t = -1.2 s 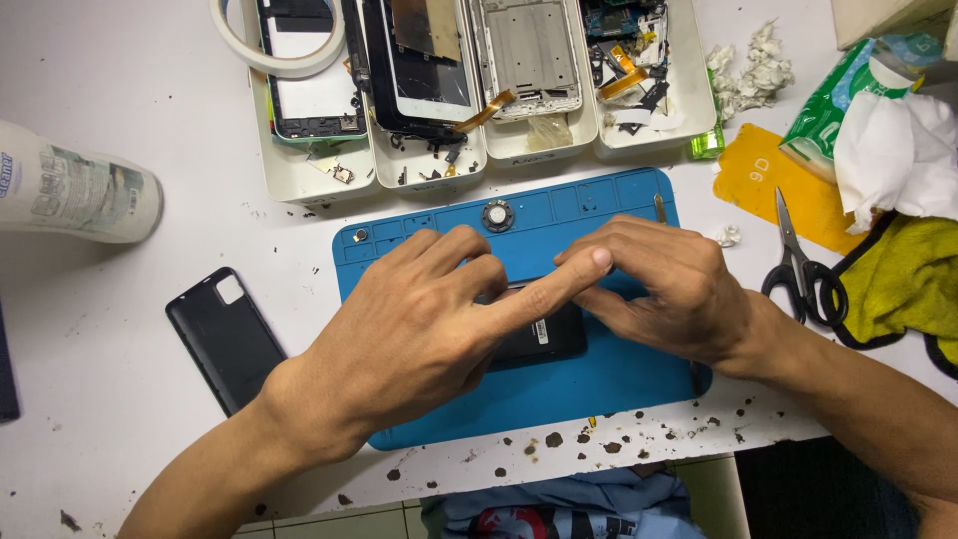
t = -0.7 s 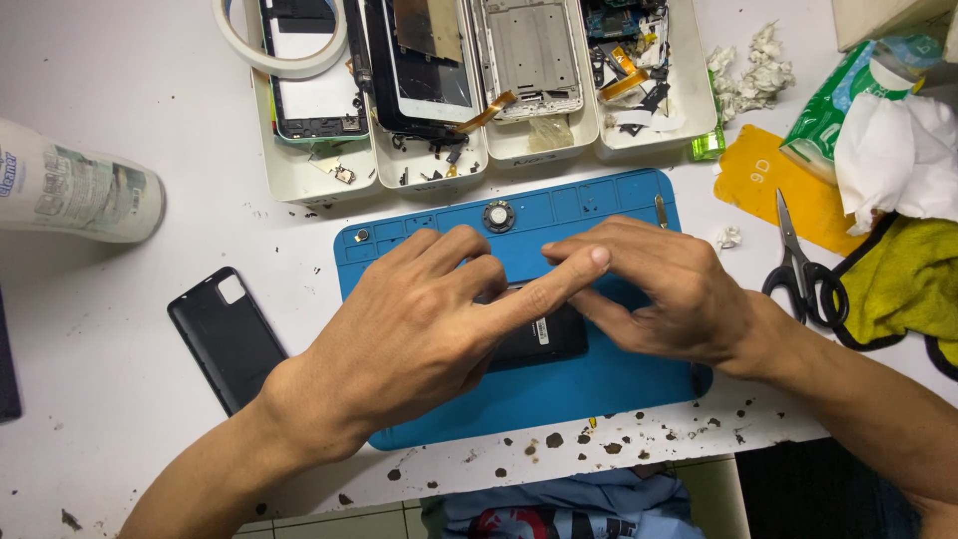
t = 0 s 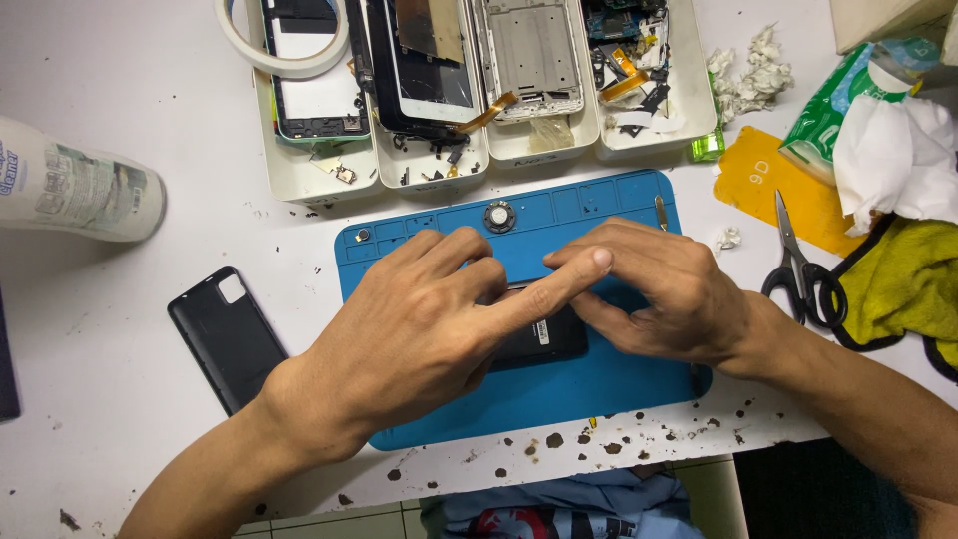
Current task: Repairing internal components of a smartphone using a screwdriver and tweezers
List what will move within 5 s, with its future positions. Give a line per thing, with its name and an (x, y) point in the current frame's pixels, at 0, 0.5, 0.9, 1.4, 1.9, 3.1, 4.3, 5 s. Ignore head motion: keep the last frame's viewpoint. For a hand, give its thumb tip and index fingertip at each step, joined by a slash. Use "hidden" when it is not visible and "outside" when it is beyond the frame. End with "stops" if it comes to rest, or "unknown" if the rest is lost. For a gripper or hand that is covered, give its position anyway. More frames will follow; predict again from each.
left hand: (477, 297)/(586, 254) (467, 297)/(586, 253) (471, 293)/(589, 255) (473, 284)/(595, 255) (469, 302)/(588, 259) (456, 299)/(584, 255) (468, 300)/(588, 257) (469, 295)/(591, 259)
right hand: (560, 284)/(557, 262) (552, 278)/(566, 271) (553, 287)/(557, 262) (560, 276)/(577, 267) (563, 279)/(557, 270) (557, 279)/(557, 264) (556, 272)/(573, 268) (552, 278)/(568, 270)

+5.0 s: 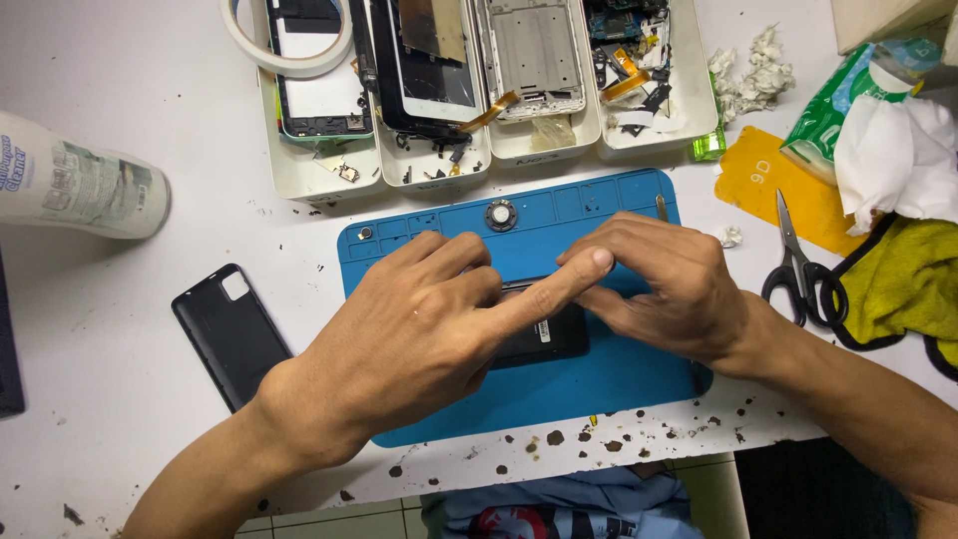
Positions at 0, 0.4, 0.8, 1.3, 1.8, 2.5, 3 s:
right hand: (554, 276)/(569, 267) (559, 278)/(555, 260) (544, 299)/(568, 250) (565, 281)/(555, 263) stops

